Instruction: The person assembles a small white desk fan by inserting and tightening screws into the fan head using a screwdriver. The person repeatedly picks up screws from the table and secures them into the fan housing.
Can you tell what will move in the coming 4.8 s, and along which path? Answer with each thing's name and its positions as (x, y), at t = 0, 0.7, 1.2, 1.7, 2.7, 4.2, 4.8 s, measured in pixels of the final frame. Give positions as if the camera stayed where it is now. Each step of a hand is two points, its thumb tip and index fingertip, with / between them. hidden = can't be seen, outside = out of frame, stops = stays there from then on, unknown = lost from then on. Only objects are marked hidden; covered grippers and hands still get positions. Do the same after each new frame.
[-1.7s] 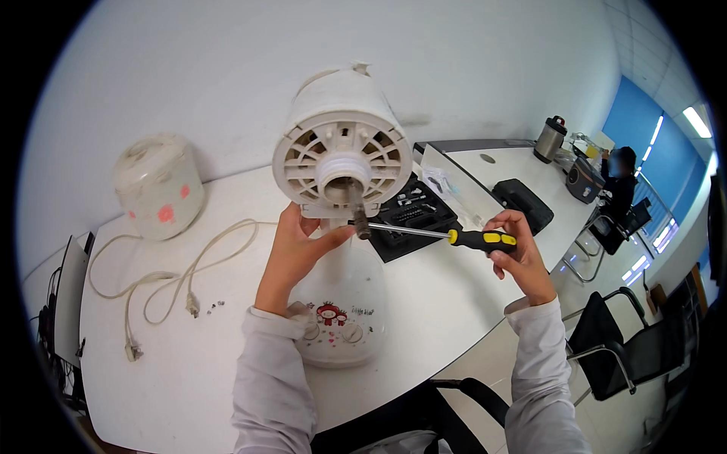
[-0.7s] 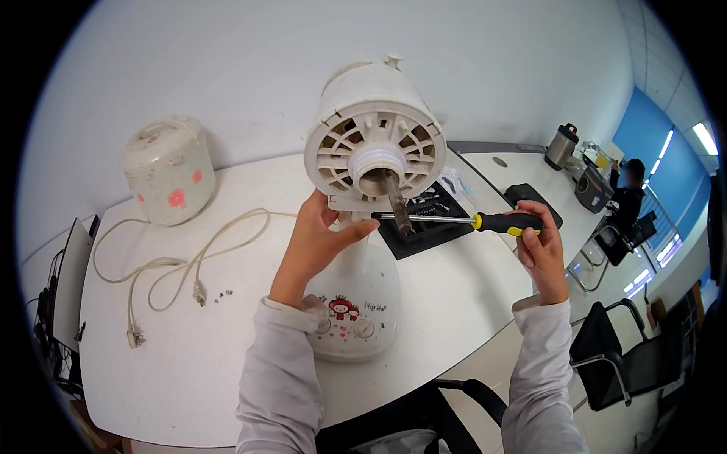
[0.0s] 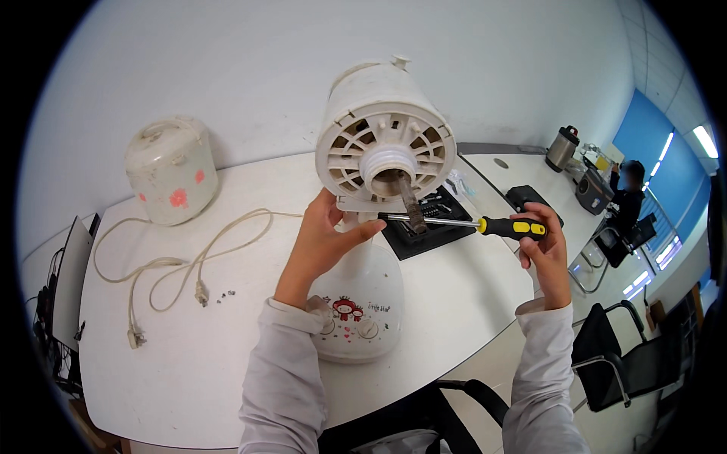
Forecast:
black and yellow screwdriver: (483, 225) (478, 225) (480, 221) (493, 213) (465, 240) (385, 336) (367, 348)
small metal screw: (224, 295) (224, 295) (224, 295) (224, 295) (227, 292) (255, 338) (259, 340)
left hand: (383, 225)/(360, 184) (381, 225)/(363, 177) (258, 214)/(249, 179) (201, 296)/(197, 282) (229, 296)/(225, 289) (256, 347)/(255, 336) (267, 353)/(266, 327)
right hand: (522, 241)/(531, 204) (518, 230)/(514, 216) (519, 222)/(504, 220) (526, 218)/(513, 214) (491, 241)/(488, 262) (437, 357)/(456, 313) (426, 361)/(441, 327)

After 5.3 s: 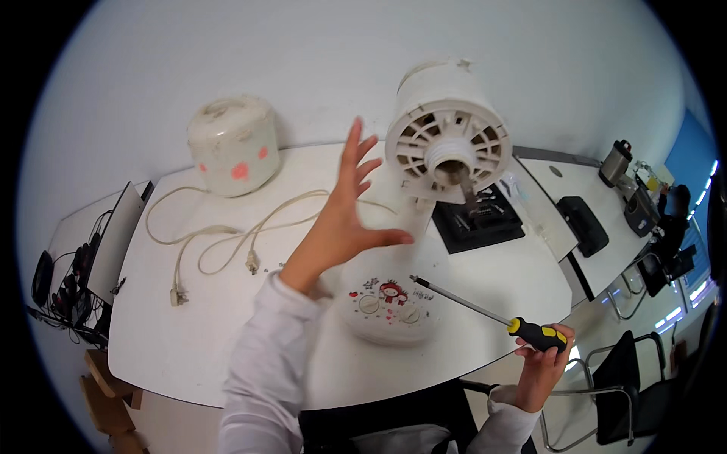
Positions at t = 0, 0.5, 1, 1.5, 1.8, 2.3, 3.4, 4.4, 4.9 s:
black and yellow screwdriver: (513, 326) (539, 319) (549, 313) (553, 312) (552, 310) (551, 306) (544, 301) (532, 301) (533, 292)
white desk fan: (424, 195) (422, 197) (426, 197) (427, 196) (425, 194) (426, 192) (431, 190) (437, 188) (436, 186)
small metal screw: (412, 277) (459, 262) (489, 246) (499, 231) (501, 228) (474, 191) (461, 169) hidden hidden
left hand: (407, 240)/(348, 127) (436, 214)/(380, 113) (443, 211)/(386, 116) (444, 205)/(385, 121) (446, 202)/(384, 120) (444, 201)/(384, 117) (453, 192)/(390, 117) stops
right hand: (557, 347)/(555, 322) (577, 341)/(570, 324) (578, 338)/(570, 318) (580, 341)/(571, 321) (579, 340)/(569, 318) (581, 347)/(578, 322) (560, 365)/(587, 342) (550, 403)/(591, 368) (547, 391)/(598, 356)

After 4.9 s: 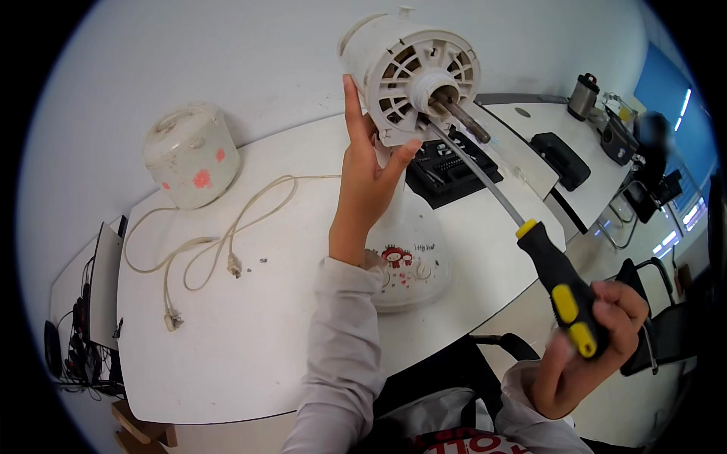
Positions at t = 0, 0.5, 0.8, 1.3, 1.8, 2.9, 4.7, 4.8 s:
black and yellow screwdriver: (526, 229) (524, 226) (509, 245) (514, 234) (525, 219) (526, 217) (515, 221) (522, 216)
right hand: (564, 334)/(611, 287) (547, 318)/(597, 278) (509, 329)/(557, 292) (525, 355)/(579, 340) (558, 367)/(642, 305) (539, 351)/(584, 293) (550, 355)/(567, 332) (561, 350)/(577, 319)

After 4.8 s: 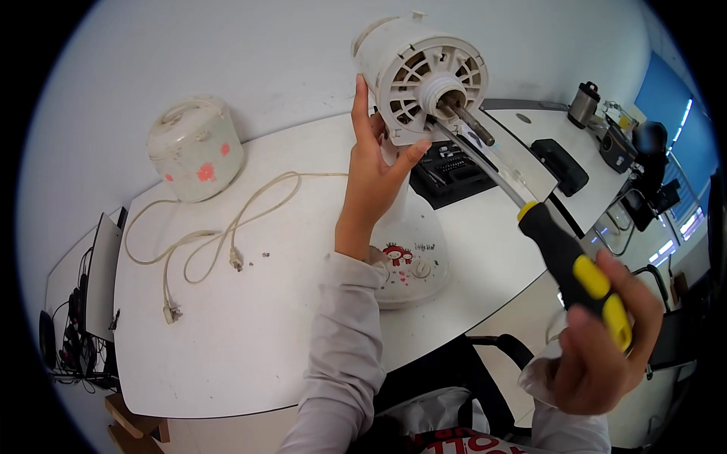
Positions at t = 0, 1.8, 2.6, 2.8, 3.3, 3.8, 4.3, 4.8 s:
black and yellow screwdriver: (527, 211) (521, 220) (490, 242) (504, 231) (501, 228) (509, 225) (494, 233) (491, 244)
right hand: (563, 338)/(578, 307) (551, 341)/(602, 343) (488, 359)/(490, 386) (498, 352)/(532, 374) (486, 346)/(575, 335) (488, 346)/(567, 346) (517, 358)/(536, 351) (482, 356)/(536, 365)

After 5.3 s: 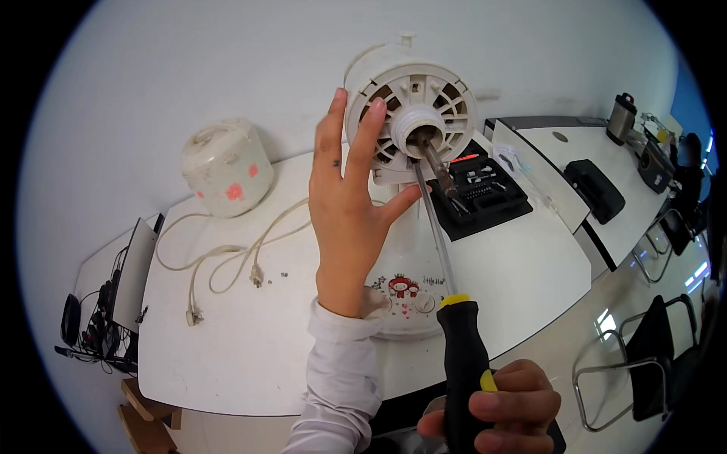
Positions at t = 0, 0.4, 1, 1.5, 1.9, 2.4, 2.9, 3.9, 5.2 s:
black and yellow screwdriver: (456, 300) (470, 297) (465, 300) (474, 293) (506, 326) (473, 332) (463, 335) (466, 361) (386, 377)
small metal screw: (269, 280) (269, 280) (269, 280) (269, 280) (269, 280) (269, 280) (269, 278) (298, 327) (261, 316)
left hand: (412, 183)/(381, 104) (415, 184)/(373, 105) (418, 184)/(373, 105) (421, 181)/(390, 103) (427, 193)/(394, 117) (261, 281)/(262, 272) (267, 282)/(265, 277) (295, 331)/(296, 322) (260, 337)/(267, 330)
right hand: (418, 411)/(487, 440) (441, 404)/(504, 433) (464, 425)/(479, 431) (447, 410)/(490, 419) (503, 435)/(570, 443) (525, 394)/(563, 362) (518, 398)/(544, 348) (533, 414)/(538, 370) (432, 419)/(453, 408)

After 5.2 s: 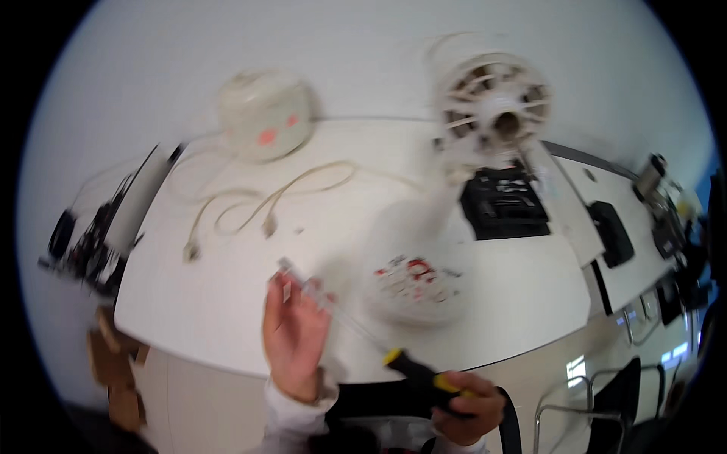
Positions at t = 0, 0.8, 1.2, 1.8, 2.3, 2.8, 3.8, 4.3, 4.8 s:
black and yellow screwdriver: (392, 358) (439, 359) (437, 361) (435, 363) (430, 369) (440, 361) (602, 280) (591, 285) (597, 276)
small metal screw: (282, 262) (289, 280) (287, 282) (283, 284) (281, 286) (301, 260) (528, 129) stops
left hand: (271, 286)/(282, 279) (273, 286)/(293, 282) (272, 288)/(290, 285) (269, 290)/(286, 287) (270, 293)/(289, 292) (318, 296)/(333, 270) (493, 177)/(446, 117) (493, 177)/(443, 117) (491, 178)/(429, 105)
right hand: (426, 410)/(453, 402) (486, 398)/(498, 388) (488, 406)/(500, 391) (479, 405)/(492, 395) (465, 409)/(499, 386) (487, 392)/(518, 379) (601, 362)/(635, 351) (585, 380)/(624, 376) (604, 385)/(649, 352)

